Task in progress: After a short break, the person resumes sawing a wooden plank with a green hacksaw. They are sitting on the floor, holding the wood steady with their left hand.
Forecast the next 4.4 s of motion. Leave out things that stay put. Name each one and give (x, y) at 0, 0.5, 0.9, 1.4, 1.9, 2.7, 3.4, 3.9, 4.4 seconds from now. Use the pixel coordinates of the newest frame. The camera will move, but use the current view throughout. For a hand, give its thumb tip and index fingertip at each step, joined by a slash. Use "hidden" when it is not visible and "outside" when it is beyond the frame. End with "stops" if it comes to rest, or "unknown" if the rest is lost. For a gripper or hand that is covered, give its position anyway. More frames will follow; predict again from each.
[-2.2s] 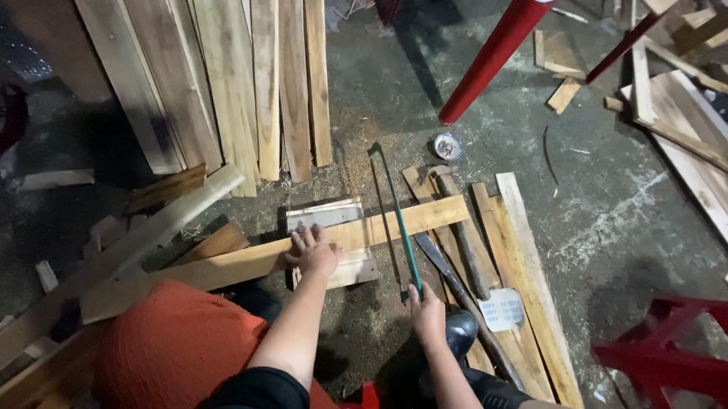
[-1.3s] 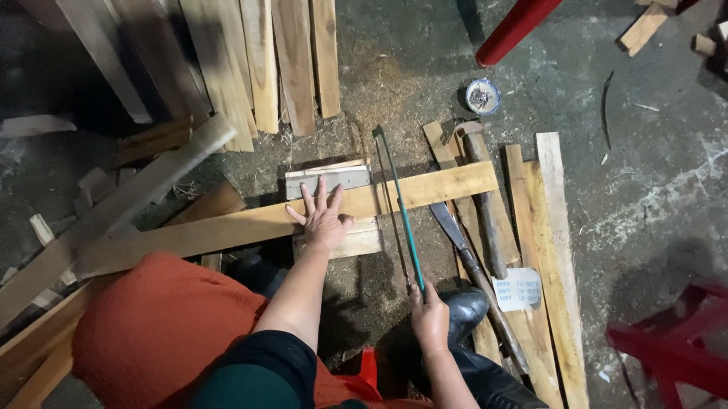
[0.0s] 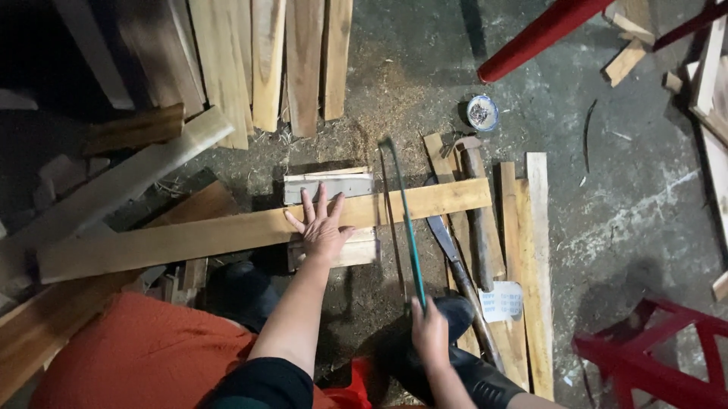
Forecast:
green hacksaw: (408, 225) (400, 204) (390, 162) (400, 192) (407, 220) (421, 239) (401, 200) (421, 231) (413, 218)
right hand: (413, 303)/(415, 304) (406, 268)/(411, 273) (398, 219)/(397, 227) (408, 252)/(399, 265) (422, 289)/(419, 297) (448, 313)/(434, 331) (413, 262)/(408, 280) (440, 293)/(433, 318) (436, 292)/(439, 278)

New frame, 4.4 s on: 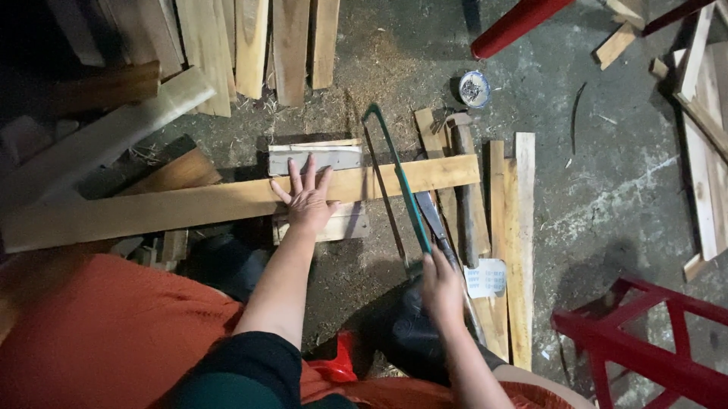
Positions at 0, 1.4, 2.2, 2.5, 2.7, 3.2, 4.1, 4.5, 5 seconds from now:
green hacksaw: (406, 186) (389, 147) (393, 139) (392, 183) (390, 160) (392, 167) (397, 190) (396, 135) (396, 186)
right hand: (427, 257)/(429, 246) (396, 219)/(396, 210) (392, 216)/(386, 221) (401, 256)/(393, 263) (391, 230)/(384, 243) (395, 235)/(387, 248) (406, 259)/(394, 266) (398, 202)/(385, 213) (406, 260)/(395, 264)

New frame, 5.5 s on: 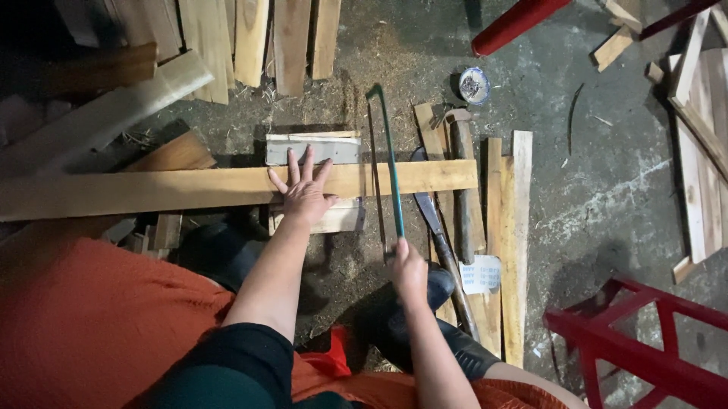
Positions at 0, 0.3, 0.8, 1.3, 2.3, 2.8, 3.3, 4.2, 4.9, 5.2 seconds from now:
green hacksaw: (394, 170) (391, 131) (390, 150) (393, 182) (391, 172) (396, 148) (388, 134) (386, 123) (386, 122) (393, 159)
right hand: (399, 242)/(390, 250) (391, 196)/(383, 208) (388, 219)/(385, 230) (401, 258)/(399, 261) (392, 237)/(390, 255) (389, 203)/(381, 220) (386, 195)/(384, 211) (389, 185)/(384, 202) (386, 187)/(383, 202) (391, 228)/(388, 235)

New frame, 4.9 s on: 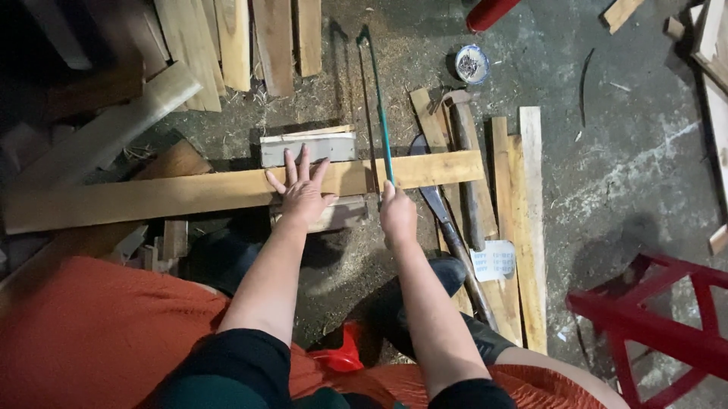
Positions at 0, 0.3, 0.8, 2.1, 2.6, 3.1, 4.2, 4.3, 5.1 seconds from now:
green hacksaw: (381, 116) (392, 153) (386, 128) (392, 163) (383, 116) (441, 142) (401, 167) (403, 162) (400, 151)
long light wooden plank: (248, 189) (247, 187) (248, 189) (246, 187) (247, 187) (241, 173) (244, 196) (241, 193) (243, 180)
left hand: (335, 197)/(327, 161) (334, 197)/(328, 160) (338, 198)/(328, 162) (336, 200)/(329, 160) (334, 200)/(327, 160) (333, 180)/(330, 165) (326, 168)/(321, 139) (331, 178)/(323, 149) (329, 182)/(341, 153)
right hand: (387, 183)/(386, 198) (395, 225)/(394, 231) (390, 196)/(390, 212) (396, 232)/(397, 245) (380, 187)/(383, 202) (435, 215)/(438, 212) (409, 238)/(419, 234) (409, 236)/(420, 233) (402, 226)/(407, 224)

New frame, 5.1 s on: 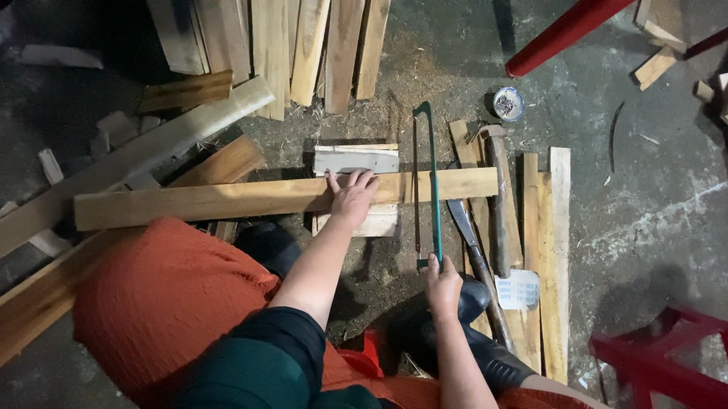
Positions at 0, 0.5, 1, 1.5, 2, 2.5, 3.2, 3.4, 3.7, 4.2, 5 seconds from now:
green hacksaw: (435, 186) (437, 179) (446, 185) (437, 197) (425, 191) (421, 191) (422, 191) (420, 195) (419, 196) (415, 192) (417, 186)
long light wooden plank: (289, 197) (318, 205) (322, 199) (289, 173) (291, 175) (290, 175) (291, 178) (290, 178) stops
left hand: (365, 207)/(379, 183) (372, 177)/(371, 180) (377, 175)/(374, 181) (374, 179)/(382, 160) (371, 175)/(378, 163) (371, 175)/(380, 165) (372, 181)/(379, 178) (377, 182)/(382, 178) (372, 189)/(382, 188) (374, 184)/(380, 176) (371, 188)/(377, 180)
right hand: (430, 255)/(434, 255) (436, 258)/(436, 254) (438, 268)/(442, 265) (436, 269)/(440, 267) (429, 263)/(433, 261) (430, 265)/(426, 264) (430, 263)/(428, 263) (429, 267)/(426, 270) (425, 267)/(424, 267) (424, 259)/(423, 258) (421, 253)/(419, 255)

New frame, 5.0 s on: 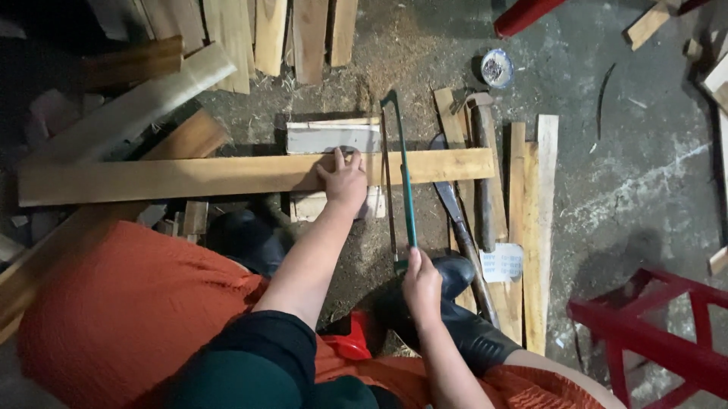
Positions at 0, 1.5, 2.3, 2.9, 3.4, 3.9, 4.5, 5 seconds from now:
green hacksaw: (406, 177) (402, 132) (400, 114) (404, 166) (400, 133) (398, 136) (409, 182) (397, 115)
right hand: (413, 250)/(409, 250) (401, 205)/(398, 205) (402, 187)/(398, 192) (410, 240)/(408, 246) (408, 205)/(406, 211) (406, 208)/(402, 216) (420, 255)/(414, 259) (403, 176)/(401, 188)

